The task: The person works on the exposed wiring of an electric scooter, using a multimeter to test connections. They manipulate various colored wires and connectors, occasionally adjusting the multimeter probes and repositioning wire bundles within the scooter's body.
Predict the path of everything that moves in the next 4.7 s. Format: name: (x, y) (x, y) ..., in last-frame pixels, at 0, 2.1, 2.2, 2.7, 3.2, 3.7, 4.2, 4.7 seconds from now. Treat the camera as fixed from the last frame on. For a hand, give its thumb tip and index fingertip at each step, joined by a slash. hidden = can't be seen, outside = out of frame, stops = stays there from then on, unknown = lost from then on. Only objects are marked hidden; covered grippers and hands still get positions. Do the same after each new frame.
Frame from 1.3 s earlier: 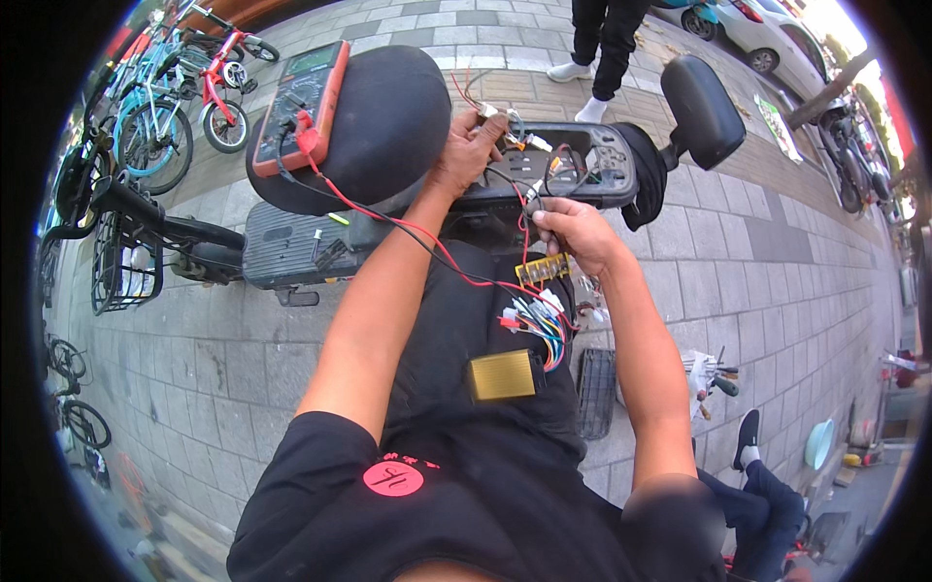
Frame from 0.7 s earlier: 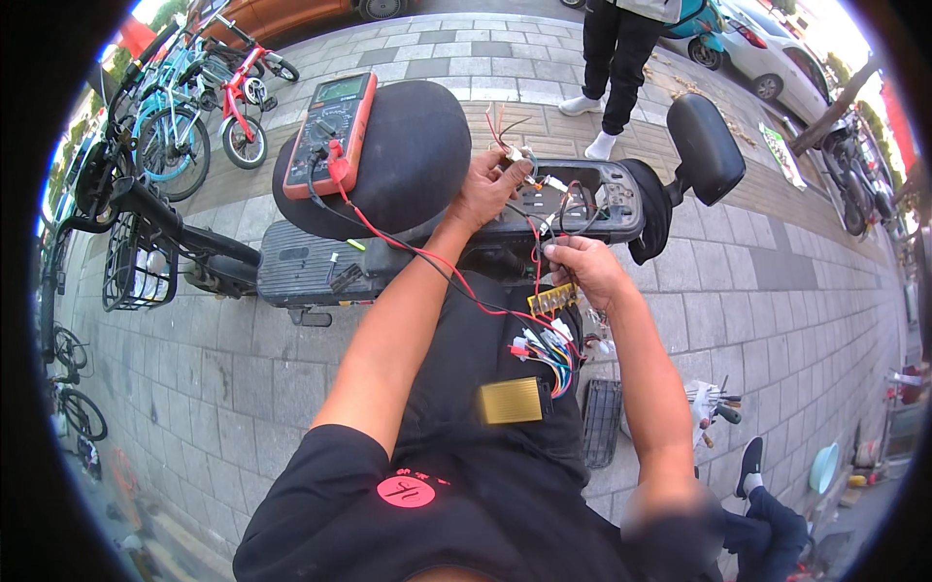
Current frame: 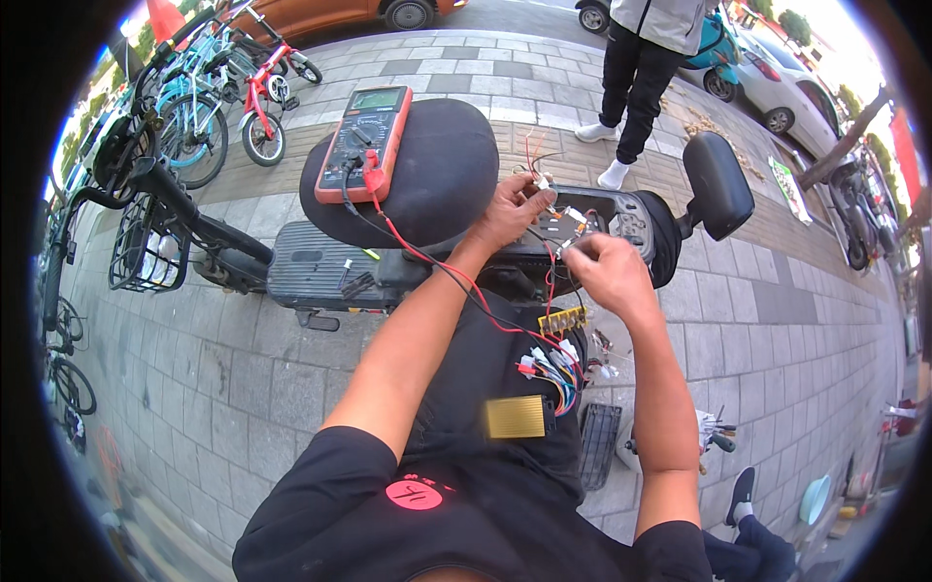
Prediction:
wire bundle with white connectors: (543, 186) (528, 171) (529, 175) (519, 176) (523, 173) (562, 194) (546, 205) (537, 212)
left hand: (552, 196)/(548, 186) (127, 99)/(131, 95) (133, 98)/(144, 93) (129, 102)/(140, 105) (136, 117)/(145, 125) (366, 328)/(380, 306) (524, 239)/(520, 220) (533, 219)/(530, 207)
right hand: (567, 252)/(577, 253) (531, 162)/(519, 174) (539, 165)/(528, 181) (525, 165)/(522, 189) (531, 166)/(525, 185) (565, 178)/(554, 190) (549, 192)/(543, 194) (536, 216)/(535, 211)

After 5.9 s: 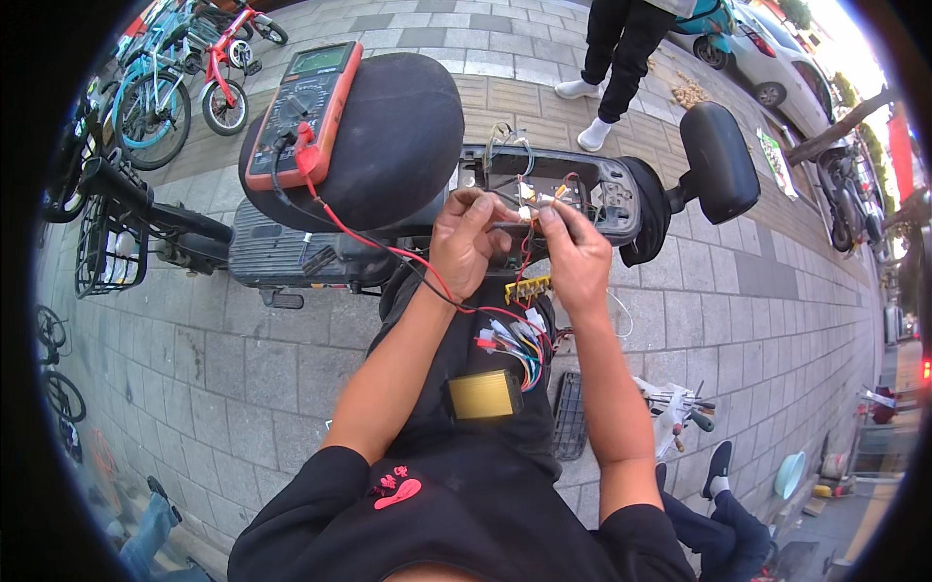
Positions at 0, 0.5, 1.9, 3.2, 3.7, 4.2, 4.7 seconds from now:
wire bundle with white connectors: (524, 212) (520, 221) (529, 216) (507, 212) (514, 207) (504, 214) (489, 221)
left hand: (482, 201)/(486, 198) (484, 212)/(488, 212) (488, 232)/(501, 209) (501, 237)/(504, 225) (514, 235)/(514, 221) (493, 228)/(495, 215) (471, 232)/(475, 217)
right hand: (546, 213)/(544, 204) (543, 236)/(540, 232) (545, 243)/(542, 235) (528, 140)/(530, 133) (551, 124)/(543, 114) (536, 133)/(535, 133) (531, 138)/(529, 136)

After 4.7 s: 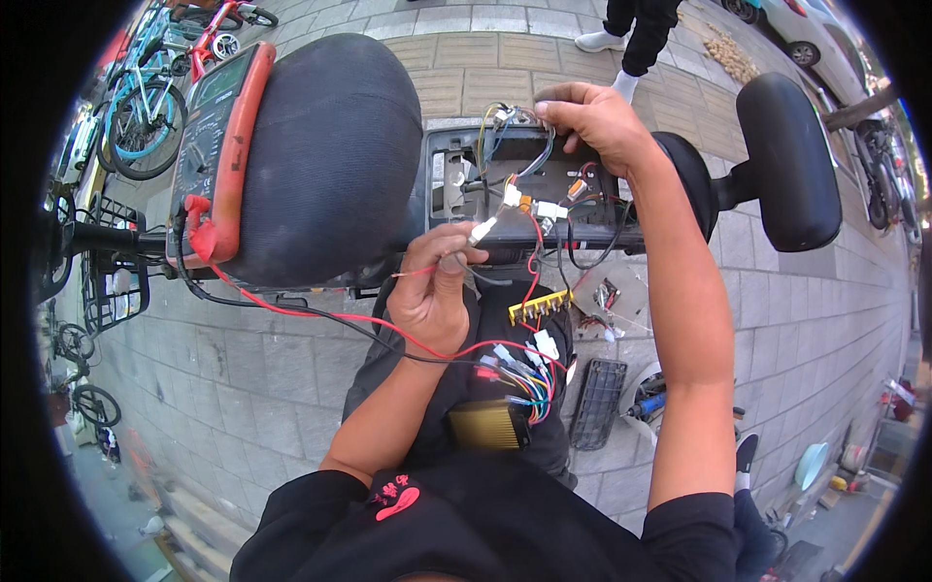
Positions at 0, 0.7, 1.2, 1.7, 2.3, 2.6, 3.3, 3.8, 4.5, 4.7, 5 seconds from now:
wire bundle with white connectors: (484, 228) (513, 110) (502, 84) (512, 86) (516, 94) (513, 91) (519, 99) stops
left hand: (454, 256)/(459, 232) (502, 84)/(510, 73) (482, 59)/(494, 51) (489, 58)/(500, 48) (503, 61)/(515, 59) (499, 63)/(506, 61) (507, 70)/(504, 63) (510, 73)/(499, 67) stops
right hand: (537, 110)/(536, 106) (531, 93)/(531, 97) (527, 102)/(538, 107) (587, 219)/(583, 222) (544, 257)/(542, 256) (553, 259)/(549, 260) (546, 256)/(540, 257) stops

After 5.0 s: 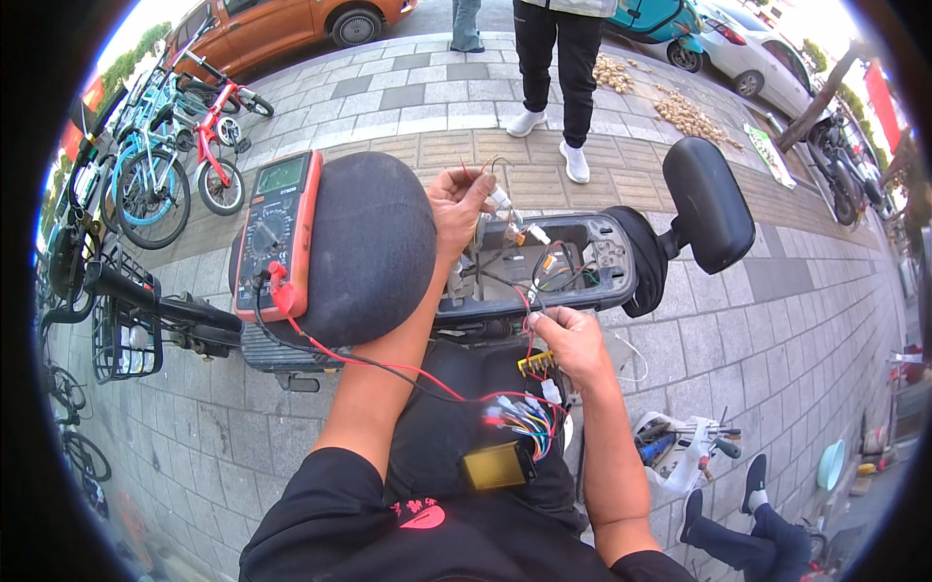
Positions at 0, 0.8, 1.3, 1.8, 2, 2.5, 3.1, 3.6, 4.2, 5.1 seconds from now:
right hand: (531, 319)/(528, 326) (530, 319)/(527, 325) (531, 319)/(528, 328) (535, 313)/(533, 321) (540, 308)/(541, 315) (543, 235)/(550, 225) (531, 232)/(534, 234) (532, 236)/(535, 237) (520, 249)/(510, 239) (508, 233)/(508, 228)

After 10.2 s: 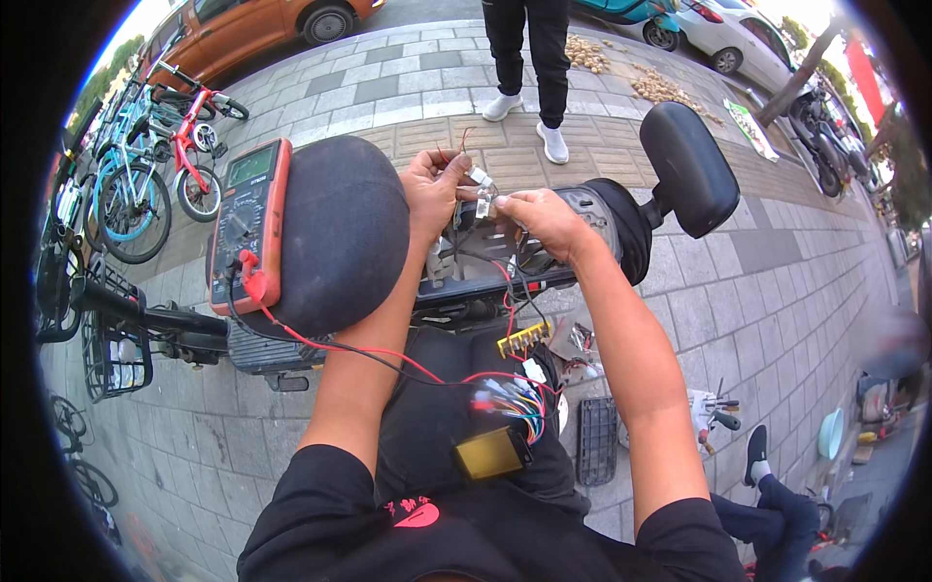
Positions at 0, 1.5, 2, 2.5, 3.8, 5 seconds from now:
right hand: (497, 203)/(492, 217) (483, 210)/(503, 211) (481, 213)/(506, 216) (481, 212)/(505, 215) (499, 149)/(494, 144) (493, 168)/(493, 177)

